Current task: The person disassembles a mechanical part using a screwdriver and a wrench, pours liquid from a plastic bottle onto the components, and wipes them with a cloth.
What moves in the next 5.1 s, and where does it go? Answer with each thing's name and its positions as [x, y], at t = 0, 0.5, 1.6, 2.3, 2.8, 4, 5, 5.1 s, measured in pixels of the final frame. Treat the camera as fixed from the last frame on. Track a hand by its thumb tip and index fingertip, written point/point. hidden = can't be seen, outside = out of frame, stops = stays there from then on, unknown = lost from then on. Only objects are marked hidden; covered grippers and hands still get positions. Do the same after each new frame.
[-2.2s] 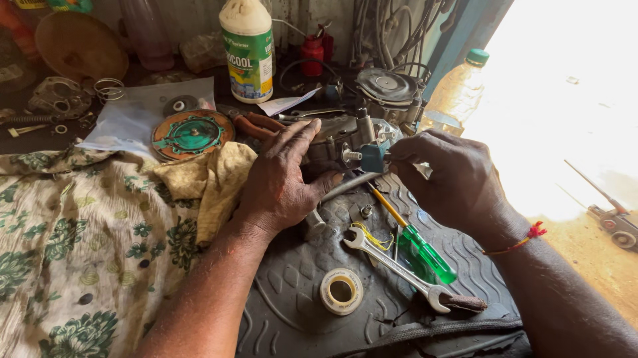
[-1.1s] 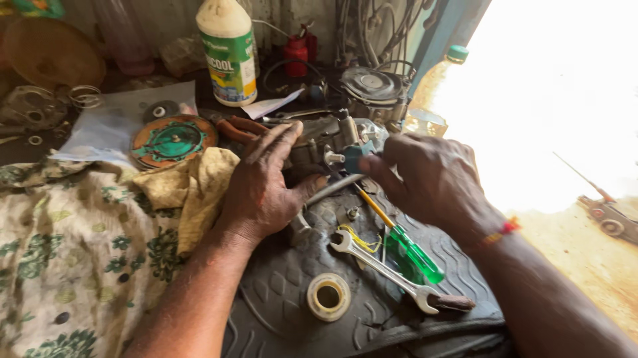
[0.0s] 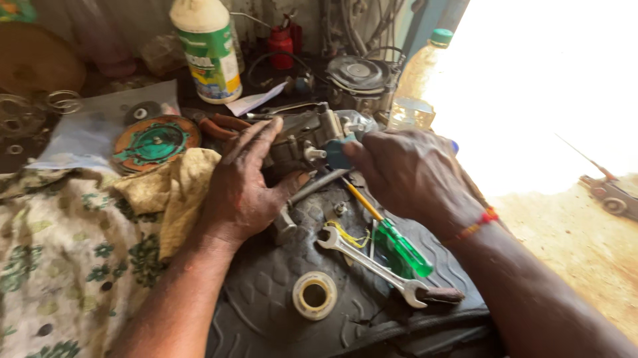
right hand: [350, 157]/[383, 173] [344, 151]/[371, 154] [356, 148]/[386, 170] [355, 149]/[374, 158] [358, 152]/[379, 157] [353, 150]/[371, 152] [361, 145]/[366, 160] [369, 170]/[380, 178]

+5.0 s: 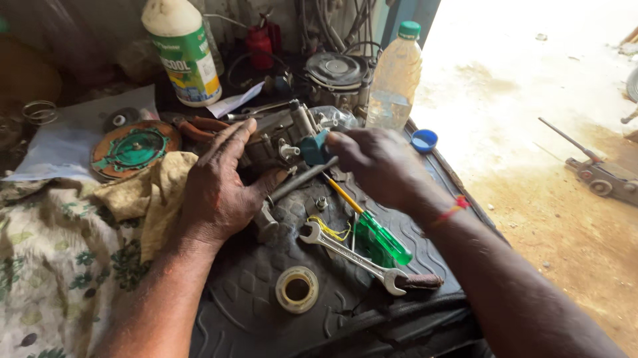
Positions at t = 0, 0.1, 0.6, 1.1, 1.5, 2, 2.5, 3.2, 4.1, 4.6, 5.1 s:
silver open-ended wrench: [354, 258] [354, 258] [346, 251] [397, 172] [423, 200] [377, 126] [348, 112] [362, 118] [350, 110] [369, 156] [364, 203]
metal mechanical part with blue solenoid: [279, 142] [280, 144] [287, 144] [297, 140] [292, 139] [286, 146] [279, 146] stops
thin yellow wire: [329, 229] [329, 229] [323, 229] [377, 177] [359, 191] stops
left hand: [285, 174]/[250, 118] [284, 175]/[250, 119] [327, 183]/[319, 112] [331, 166]/[332, 120] [317, 131]/[323, 114] [329, 174]/[325, 124] [324, 174]/[317, 97] [321, 176]/[313, 91] [318, 178]/[307, 91] [324, 169]/[306, 89] [324, 172]/[307, 94]
right hand: [331, 141]/[339, 155] [341, 165]/[353, 173] [345, 254]/[353, 240] [390, 178]/[379, 177] [409, 212]/[394, 203] [373, 134]/[364, 130] [348, 128]/[326, 120] [345, 142]/[330, 136] [342, 138]/[329, 131] [347, 159]/[348, 163] [345, 167]/[330, 176]

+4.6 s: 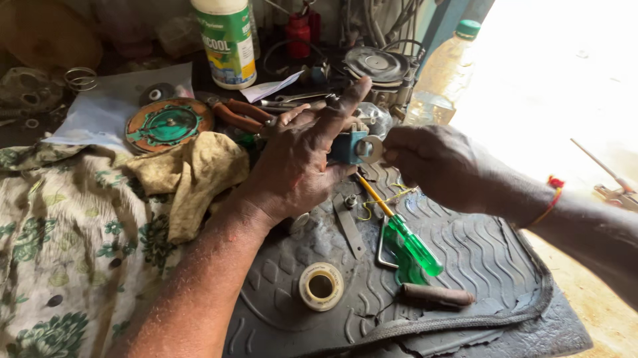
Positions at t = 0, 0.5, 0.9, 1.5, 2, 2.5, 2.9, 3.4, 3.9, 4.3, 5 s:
silver open-ended wrench: [409, 157] [399, 205] [409, 122] [403, 148] [402, 162] [393, 152] [391, 156] [401, 145] [395, 138] [389, 144] [409, 163]
left hand: [362, 165]/[360, 79] [361, 168]/[360, 84] [358, 169]/[360, 83] [362, 166]/[355, 84] [356, 176]/[358, 89] [347, 171]/[343, 70] [349, 170]/[348, 79] [352, 178]/[354, 135] [354, 181]/[356, 130] [358, 180]/[352, 128] [344, 167]/[357, 109]
right hand: [385, 157]/[384, 161] [385, 166]/[366, 173] [385, 140]/[380, 134] [380, 148]/[372, 148] [381, 157]/[383, 170] [339, 171]/[373, 157] [352, 171]/[372, 152] [377, 149]/[384, 146] [357, 149]/[368, 140] [353, 153]/[375, 146] [343, 180]/[371, 141]

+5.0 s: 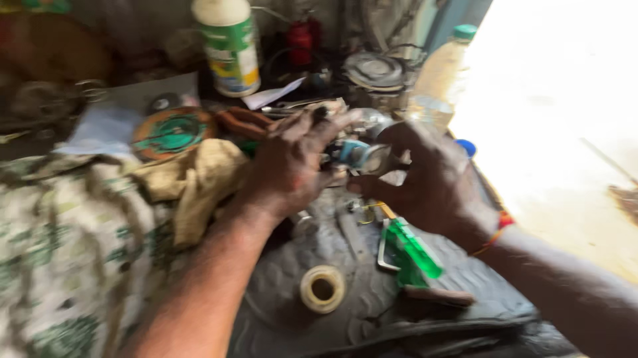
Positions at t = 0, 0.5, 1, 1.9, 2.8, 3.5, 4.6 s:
silver open-ended wrench: [404, 162] [391, 164] [395, 208] [355, 225] [370, 219] [388, 147] [364, 228]
left hand: [340, 168]/[351, 110] [345, 165]/[349, 109] [352, 176]/[348, 132] [340, 167]/[344, 135] [345, 176]/[348, 138] [340, 185]/[346, 142] [345, 181]/[345, 139]
right hand: [339, 180]/[365, 142] [335, 168]/[364, 150] [376, 153]/[365, 175] [355, 160]/[338, 185] [357, 159]/[350, 196] [352, 164]/[364, 156] [366, 187]/[348, 197]

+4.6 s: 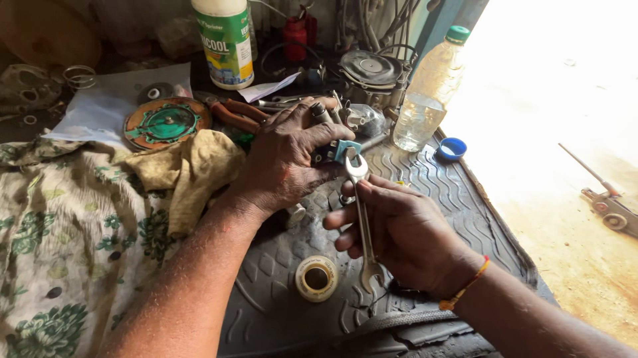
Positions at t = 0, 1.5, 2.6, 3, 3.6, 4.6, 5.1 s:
silver open-ended wrench: [364, 221] hidden [348, 118] [373, 208] [395, 236] [392, 238] [392, 241]
metal mechanical part with blue solenoid: [316, 140] hidden [323, 141] [320, 140] [333, 137] [336, 130] [337, 129]
left hand: [347, 175]/[350, 135] [357, 174]/[348, 140] [348, 172]/[338, 129] [354, 172]/[347, 134] [353, 159]/[365, 138] [360, 166]/[366, 145] [366, 159]/[360, 139]
right hand: [367, 182]/[350, 191] [316, 155]/[296, 144] [322, 118]/[306, 66] [379, 289]/[367, 273] [433, 267]/[422, 265] [426, 272]/[414, 271] [423, 272]/[419, 273]

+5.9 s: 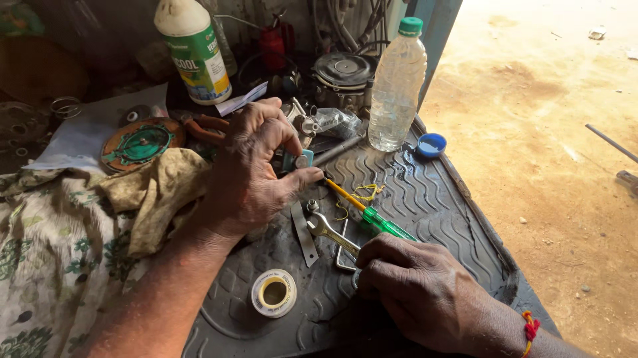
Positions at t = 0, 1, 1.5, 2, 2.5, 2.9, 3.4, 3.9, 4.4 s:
clear water bottle with green cap: [397, 87] [397, 87] [397, 87] [397, 87] [397, 87] [342, 7] [276, 52] stops
metal mechanical part with blue solenoid: [276, 146] [280, 146] [280, 146] [280, 141] [276, 137] [278, 137] [277, 133] [273, 139] [280, 141]
left hand: [319, 177]/[302, 148] [312, 176]/[306, 154] [312, 174]/[311, 153] [317, 176]/[304, 147] [306, 178]/[315, 157] [309, 178]/[310, 157] [305, 179]/[310, 152] [314, 174]/[299, 150] [314, 178]/[303, 148]
right hand: [382, 291]/[367, 286] [381, 294]/[367, 289] [366, 289]/[365, 275] [372, 290]/[373, 274] [384, 79]/[414, 18] outside [257, 43]/[280, 6] [279, 24]/outside [354, 187]/[362, 141]

